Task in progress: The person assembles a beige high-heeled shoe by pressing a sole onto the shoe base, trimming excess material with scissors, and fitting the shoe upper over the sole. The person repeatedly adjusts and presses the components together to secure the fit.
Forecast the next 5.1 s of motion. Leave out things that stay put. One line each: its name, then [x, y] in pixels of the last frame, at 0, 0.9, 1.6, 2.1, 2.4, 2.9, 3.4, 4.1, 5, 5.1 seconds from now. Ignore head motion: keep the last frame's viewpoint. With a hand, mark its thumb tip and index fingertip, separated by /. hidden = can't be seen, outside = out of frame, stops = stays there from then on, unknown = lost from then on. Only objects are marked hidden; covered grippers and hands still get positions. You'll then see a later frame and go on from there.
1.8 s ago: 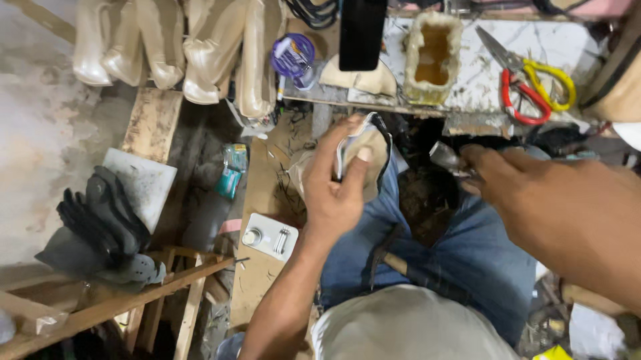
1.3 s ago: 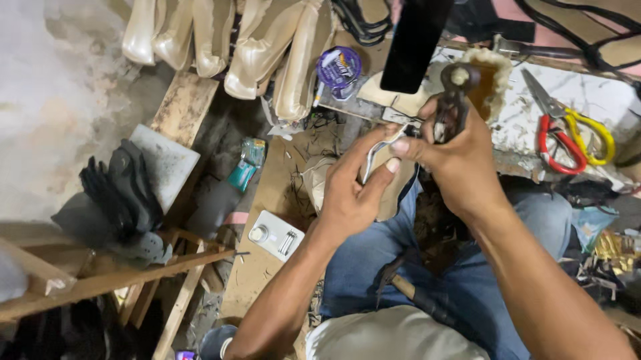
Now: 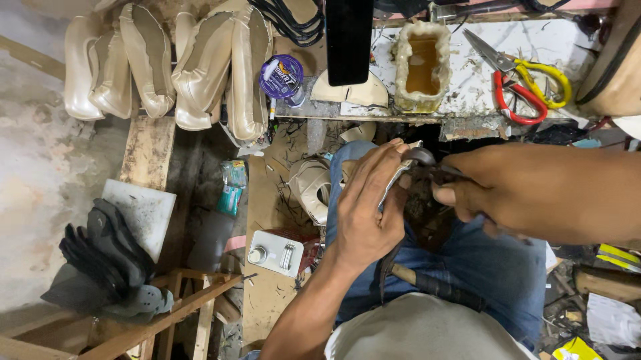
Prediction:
beige shoe with black-edged sole: [399, 180] [348, 183] [336, 177] [357, 164] [341, 161] [375, 153] [378, 164] [361, 164] [340, 174] [323, 172]
dark metal pincers: [443, 177] [381, 182] [373, 176] [520, 45] [525, 53] stops
hammer with black-wrapped handle: [421, 280] [421, 280] [421, 280] [421, 280] [421, 280] [496, 194] [487, 141] [450, 168] [421, 222] [403, 252]
left hand: [394, 182]/[398, 148] [377, 215]/[340, 135] [327, 166]/[319, 141] [340, 146]/[327, 130] [324, 131]/[314, 121] [376, 147]/[365, 123] [378, 168]/[371, 137] [364, 157]/[341, 116] [342, 167]/[316, 131] [315, 157]/[283, 123]
right hand: [441, 198]/[469, 209] [391, 197]/[401, 183] [363, 187]/[353, 181] [511, 39]/[512, 45] [439, 181]/[444, 168] [501, 177]/[474, 145] [448, 157]/[466, 172] [423, 170]/[421, 142] [401, 220]/[406, 211] [390, 250]/[395, 233]

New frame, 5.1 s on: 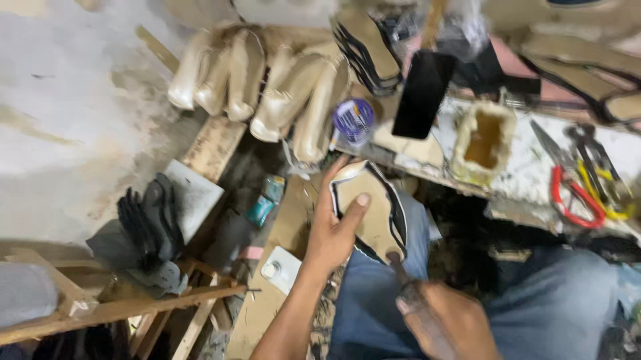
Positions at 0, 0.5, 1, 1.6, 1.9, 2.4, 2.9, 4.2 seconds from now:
beige shoe with black-edged sole: [369, 212] [383, 226] [389, 233] [404, 227] [419, 226] [370, 219] [405, 224] [417, 229]
hammer with black-wrapped handle: [423, 315] [400, 341] stops
left hand: [366, 196]/[346, 160] [336, 198]/[329, 172] [348, 212]/[329, 180] [357, 203]/[337, 176] [388, 217]/[363, 184] [332, 196]/[309, 169] [385, 280]/[374, 235] [384, 277]/[376, 235]
right hand: [409, 309]/[418, 293] [441, 279]/[443, 235] [451, 267]/[447, 246] [490, 266]/[472, 233] [483, 240]/[459, 228] [458, 259]/[444, 232] [424, 222]/[435, 187] [450, 230]/[454, 200]

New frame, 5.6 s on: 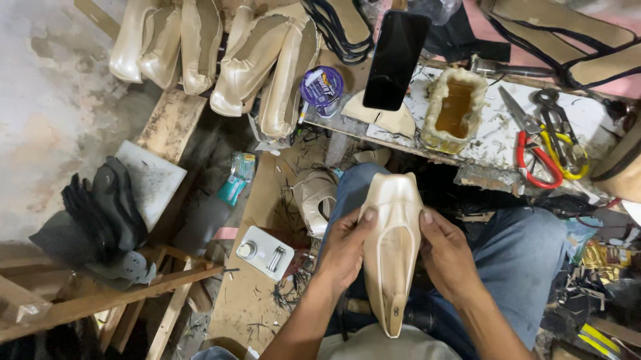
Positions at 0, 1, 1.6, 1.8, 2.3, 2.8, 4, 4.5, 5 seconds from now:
beige shoe with black-edged sole: [392, 248] [402, 248] [344, 221] [344, 227] [354, 219] [358, 217] [349, 229] [357, 231] [359, 226]
dark metal pincers: [555, 123] [555, 123] [555, 123] [555, 123] [550, 117] [450, 181] [375, 212] [381, 215] [409, 226]
left hand: [370, 214]/[384, 209] [377, 218]/[380, 224] [377, 252]/[389, 240] [365, 249]/[374, 223] [359, 207]/[350, 190] [372, 215]/[357, 190] [364, 207]/[357, 185] [364, 198]/[363, 189] [369, 212]/[362, 184]
right hand: [424, 209]/[402, 203] [451, 217]/[432, 203] [372, 219]/[362, 200] [376, 230]/[361, 216] [541, 103]/[559, 104] [448, 196]/[449, 186] [375, 222]/[381, 212] [390, 228]/[388, 220] [393, 218]/[395, 212]

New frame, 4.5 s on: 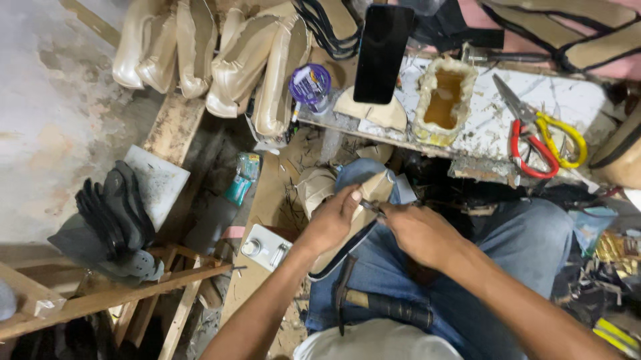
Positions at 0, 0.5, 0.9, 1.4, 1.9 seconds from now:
beige shoe with black-edged sole: [353, 226] [354, 221] [348, 225] [347, 221] [339, 210]
dark metal pincers: [377, 209] [404, 219] [376, 211] [397, 211] [376, 197]
left hand: [357, 192]/[358, 184] [363, 206]/[356, 179] [360, 212]/[355, 177] [359, 186]/[355, 176] [336, 228]/[320, 189]
right hand: [383, 222]/[382, 214] [385, 211]/[388, 205] [373, 217]/[380, 214] [382, 212]/[389, 216] [361, 210]/[369, 185]

